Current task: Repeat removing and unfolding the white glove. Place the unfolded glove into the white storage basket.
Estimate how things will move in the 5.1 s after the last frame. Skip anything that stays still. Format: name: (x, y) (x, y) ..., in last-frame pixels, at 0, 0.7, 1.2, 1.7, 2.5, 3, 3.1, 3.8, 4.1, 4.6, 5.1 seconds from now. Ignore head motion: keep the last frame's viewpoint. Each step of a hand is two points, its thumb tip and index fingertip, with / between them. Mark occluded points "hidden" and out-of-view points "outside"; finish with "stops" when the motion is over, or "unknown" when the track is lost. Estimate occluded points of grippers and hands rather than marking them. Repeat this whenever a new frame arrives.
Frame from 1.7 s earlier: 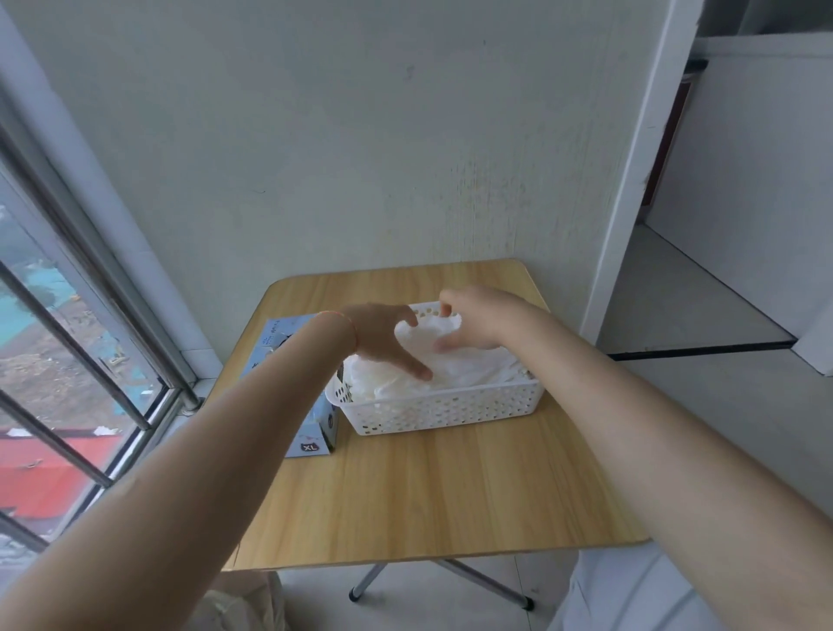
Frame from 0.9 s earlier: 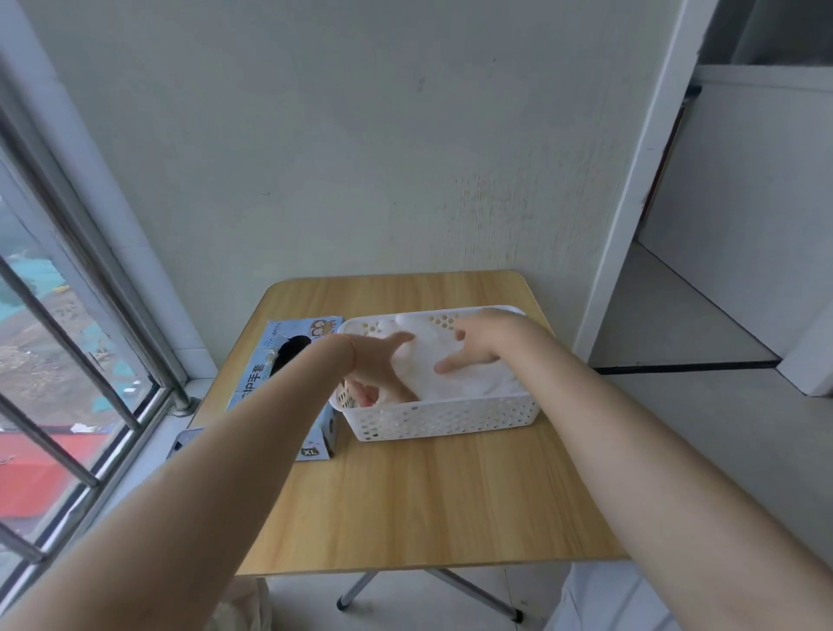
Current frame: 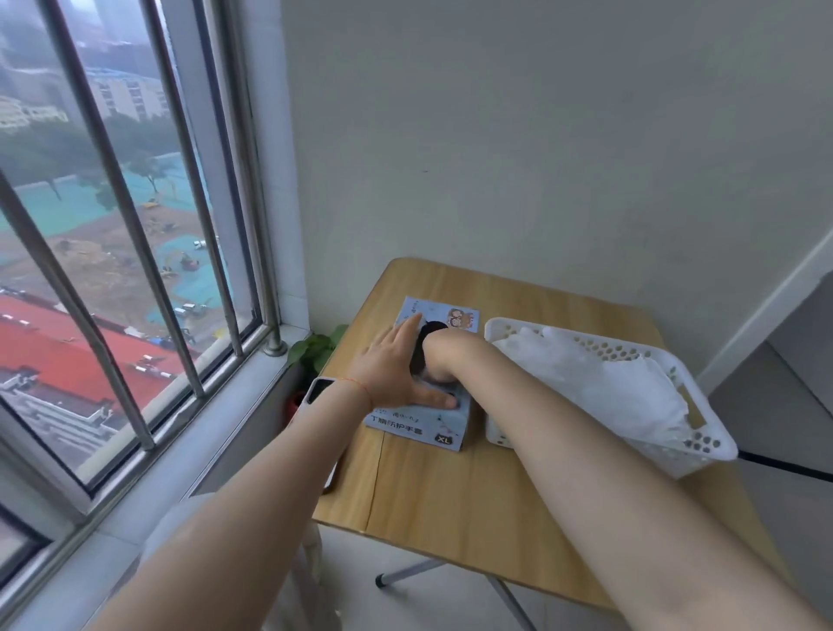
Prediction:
white disposable glove: hidden (438, 341) (451, 318) (472, 320) (477, 362) (493, 384) (496, 378) (541, 347) (605, 360) (630, 393) (581, 391)
left hand: (454, 401)/(419, 312) (435, 343)/(420, 316) (423, 275)/(430, 274) (460, 264)/(454, 294) (471, 284)/(459, 322) (492, 340)/(487, 340) (492, 323)/(491, 328) (487, 313)/(484, 325) (545, 323)/(527, 316) (596, 412)/(582, 353) (587, 342)/(570, 320)
right hand: (434, 380)/(437, 373) (454, 314)/(462, 329) (466, 271)/(467, 276) (478, 252)/(484, 256) (503, 338)/(492, 338) (485, 293)/(491, 295) (494, 278)/(499, 290) (592, 275)/(611, 307) (657, 322)/(656, 350) (672, 379)/(660, 348) (604, 312)/(623, 308)

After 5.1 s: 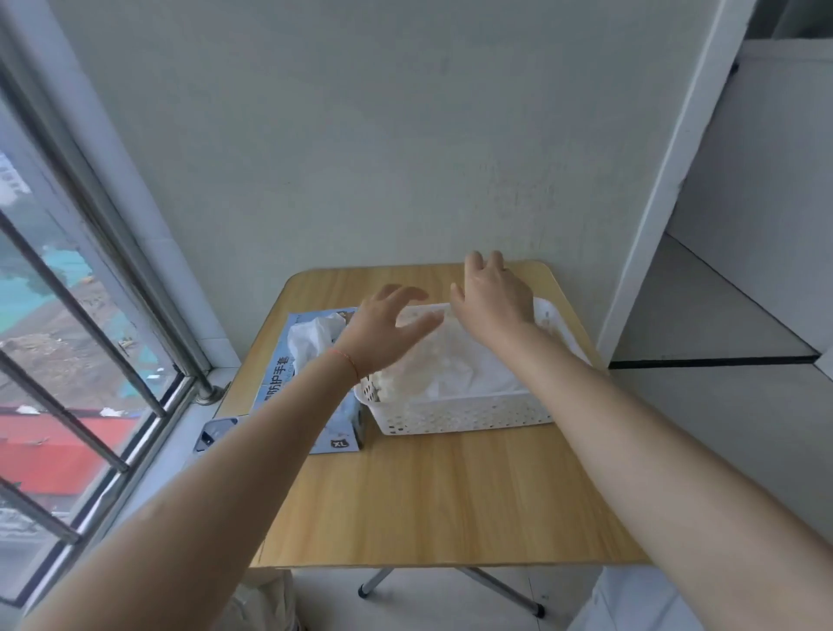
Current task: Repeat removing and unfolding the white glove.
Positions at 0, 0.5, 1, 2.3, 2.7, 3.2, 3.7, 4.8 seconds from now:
white disposable glove: (312, 340) (292, 353) (279, 345) (229, 392) (289, 389) (298, 395) (282, 396) (483, 348)
left hand: (439, 314)/(429, 295) (330, 393)/(285, 315) (295, 322)/(290, 320) (282, 298)/(292, 309) (296, 352)/(305, 363) (310, 362)/(310, 372) (311, 351)/(323, 345) (443, 291)/(443, 277)
right hand: (458, 279)/(477, 269) (335, 334)/(327, 337) (307, 315)/(316, 298) (269, 308)/(292, 305) (325, 285)/(334, 294) (324, 274)/(339, 284) (308, 258)/(330, 280) (531, 301)/(533, 306)

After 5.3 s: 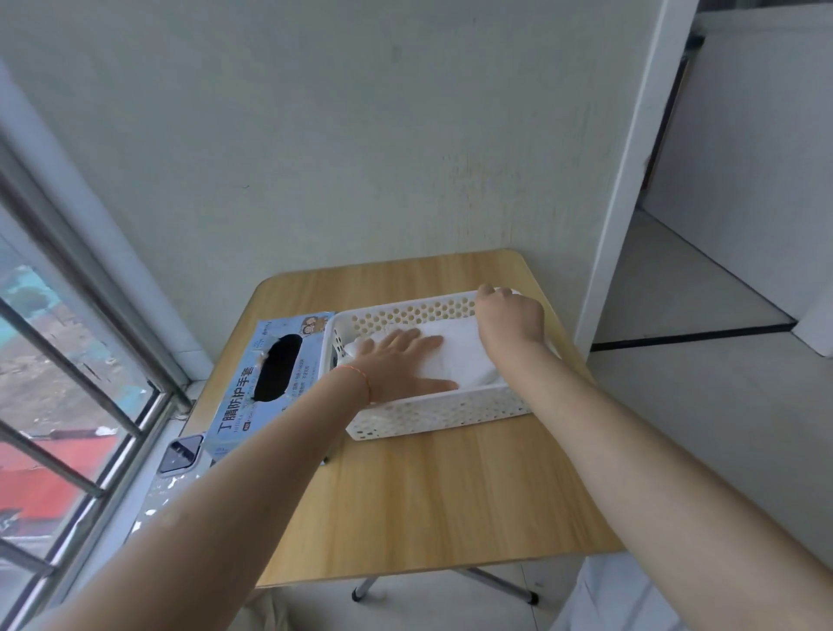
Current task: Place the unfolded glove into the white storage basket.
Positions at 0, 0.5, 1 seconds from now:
white disposable glove: (449, 354) (354, 366) (354, 366)
left hand: (452, 384)/(437, 334) (269, 315)/(279, 302) (242, 378)/(234, 397)
right hand: (506, 316)/(495, 300) (365, 280)/(381, 297) (261, 454)/(290, 413)

